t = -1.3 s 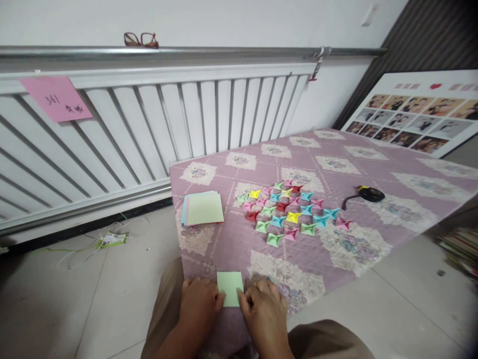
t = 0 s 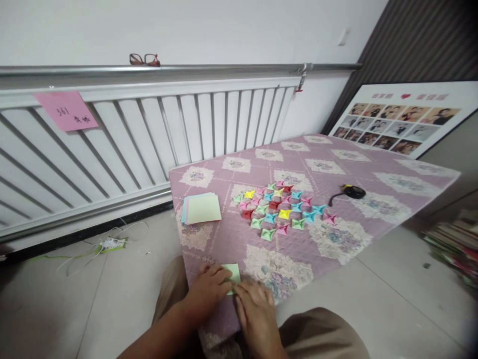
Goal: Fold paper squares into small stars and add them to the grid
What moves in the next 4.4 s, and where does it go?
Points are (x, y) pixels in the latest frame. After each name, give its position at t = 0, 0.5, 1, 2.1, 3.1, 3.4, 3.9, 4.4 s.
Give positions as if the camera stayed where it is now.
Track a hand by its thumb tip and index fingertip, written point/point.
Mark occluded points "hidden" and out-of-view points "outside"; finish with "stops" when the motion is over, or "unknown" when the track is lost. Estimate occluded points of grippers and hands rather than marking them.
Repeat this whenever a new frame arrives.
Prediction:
light green folded paper: (232, 276) (228, 278) (228, 280) (249, 267) (241, 289) stops
left hand: (229, 289)/(234, 286) (211, 301)/(224, 295) (206, 303)/(220, 297) (206, 297)/(214, 297) (213, 302)/(223, 302) (217, 295)/(218, 298) (218, 287)/(215, 291) (219, 284)/(214, 289)
right hand: (241, 294)/(233, 286) (235, 315)/(226, 293) (244, 314)/(239, 293) (252, 279)/(252, 283) (242, 312)/(237, 308) (241, 309)/(239, 311) (242, 301)/(242, 311) (242, 300)/(244, 310)

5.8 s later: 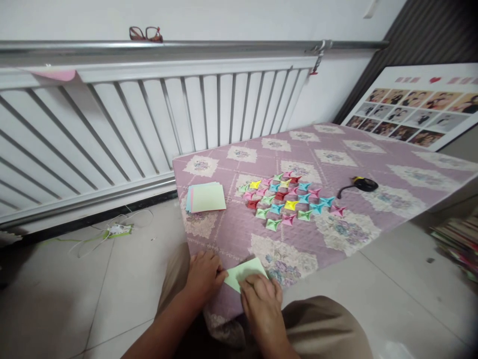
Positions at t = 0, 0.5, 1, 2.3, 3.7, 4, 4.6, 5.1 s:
left hand: (224, 271)/(219, 271) (223, 274)/(219, 272) (217, 273)/(214, 268) (233, 287)/(235, 283) (234, 300)/(239, 280) (233, 295)/(238, 283) (226, 277)/(230, 278) (227, 268)/(223, 270)
right hand: (245, 288)/(238, 284) (228, 297)/(224, 284) (246, 308)/(240, 296) (246, 299)/(243, 291) (254, 275)/(254, 261) (250, 281)/(245, 276) (252, 285)/(247, 286) (249, 280)/(249, 284)

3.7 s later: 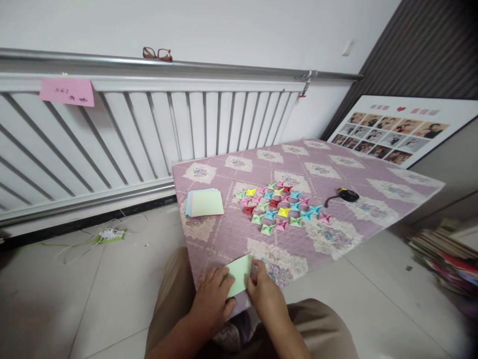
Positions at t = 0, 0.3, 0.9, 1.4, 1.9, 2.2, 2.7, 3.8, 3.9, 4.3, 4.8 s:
light green folded paper: (238, 274) (239, 272) (240, 269) (240, 268) (240, 267) (240, 267) (240, 267) (244, 264) (243, 265) (239, 268) (239, 268)
left hand: (232, 300)/(236, 281) (231, 295)/(235, 283) (224, 278)/(228, 279) (225, 269)/(221, 271) (227, 266)/(219, 269) (226, 265)/(219, 268) (227, 265)/(220, 267) (231, 279)/(239, 274) (227, 280)/(237, 276) (210, 279)/(223, 273) (208, 278)/(219, 271)
right hand: (250, 276)/(250, 263) (247, 282)/(242, 277) (248, 285)/(244, 286) (246, 280)/(246, 284) (245, 276)/(245, 280) (246, 274)/(245, 275) (245, 275)/(247, 282) (241, 289)/(235, 279) (239, 291)/(234, 278) (243, 293)/(237, 281) (254, 296)/(245, 286)

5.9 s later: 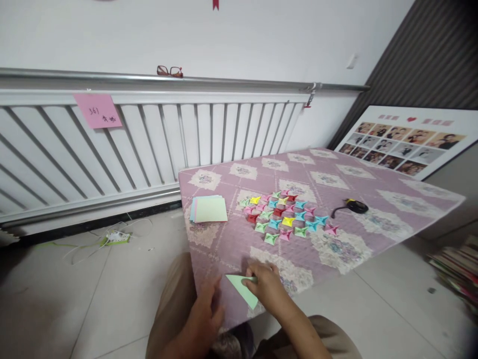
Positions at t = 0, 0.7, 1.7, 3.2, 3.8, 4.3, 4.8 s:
light green folded paper: (243, 290) (236, 287) (248, 318) (247, 323) (246, 324) (246, 324) (245, 317)
left hand: (220, 306)/(221, 277) (236, 292)/(236, 298) (241, 308)/(244, 314) (241, 310)/(242, 317) (241, 312)/(241, 321) (240, 314)/(240, 322) (238, 311)/(237, 317)
right hand: (246, 280)/(249, 281) (244, 291)/(251, 298) (254, 313)/(249, 312) (249, 313)/(248, 314) (249, 315)/(247, 313) (252, 312)/(248, 313) (247, 301)/(249, 307)

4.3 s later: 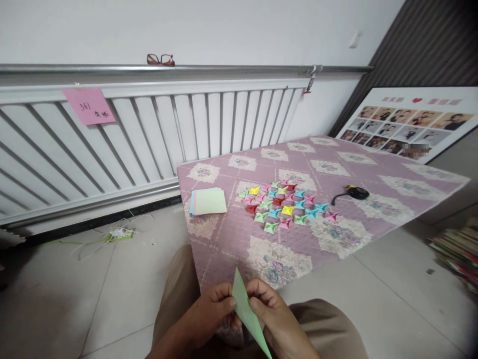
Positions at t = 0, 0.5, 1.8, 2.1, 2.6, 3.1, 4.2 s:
light green folded paper: (246, 308) (245, 302) (243, 298) (240, 301) (242, 308) (244, 316) (246, 323)
left hand: (239, 299)/(240, 307) (238, 296)/(237, 303) (238, 296)/(238, 298) (236, 293)/(235, 296) (241, 301)/(239, 294) (235, 308)/(249, 290) (236, 311)/(246, 314)
right hand: (250, 297)/(247, 298) (246, 287)/(249, 293) (246, 297)/(251, 303) (248, 302)/(245, 314) (249, 316)/(238, 319) (249, 324)/(242, 329) (249, 331)/(248, 339)

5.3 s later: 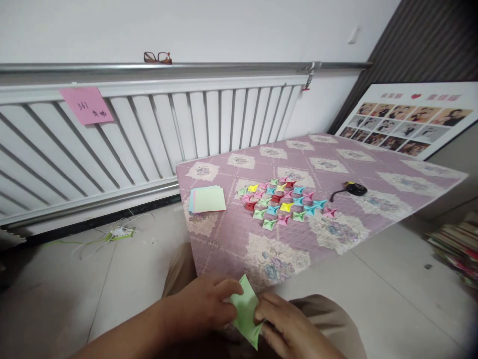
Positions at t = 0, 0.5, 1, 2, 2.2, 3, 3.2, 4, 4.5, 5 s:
light green folded paper: (247, 311) (247, 299) (253, 303) (261, 288) (261, 286) (257, 287) (257, 287) (256, 285) (251, 289) (248, 290)
left hand: (230, 313)/(226, 320) (227, 312)/(237, 307) (241, 309)/(240, 309) (243, 301)/(249, 288) (244, 300)/(248, 301) (244, 297)/(248, 302) (245, 299)/(250, 309) (243, 298)/(245, 307) (246, 303)/(246, 314) (248, 309)/(250, 318)
right hand: (262, 326)/(258, 332) (256, 311)/(259, 318) (256, 335)/(242, 324) (253, 299)/(245, 285) (253, 295)/(244, 283) (251, 300)/(241, 295) (250, 300)/(239, 300) (248, 298)/(239, 294) (251, 295)/(247, 304) (252, 295)/(251, 306)

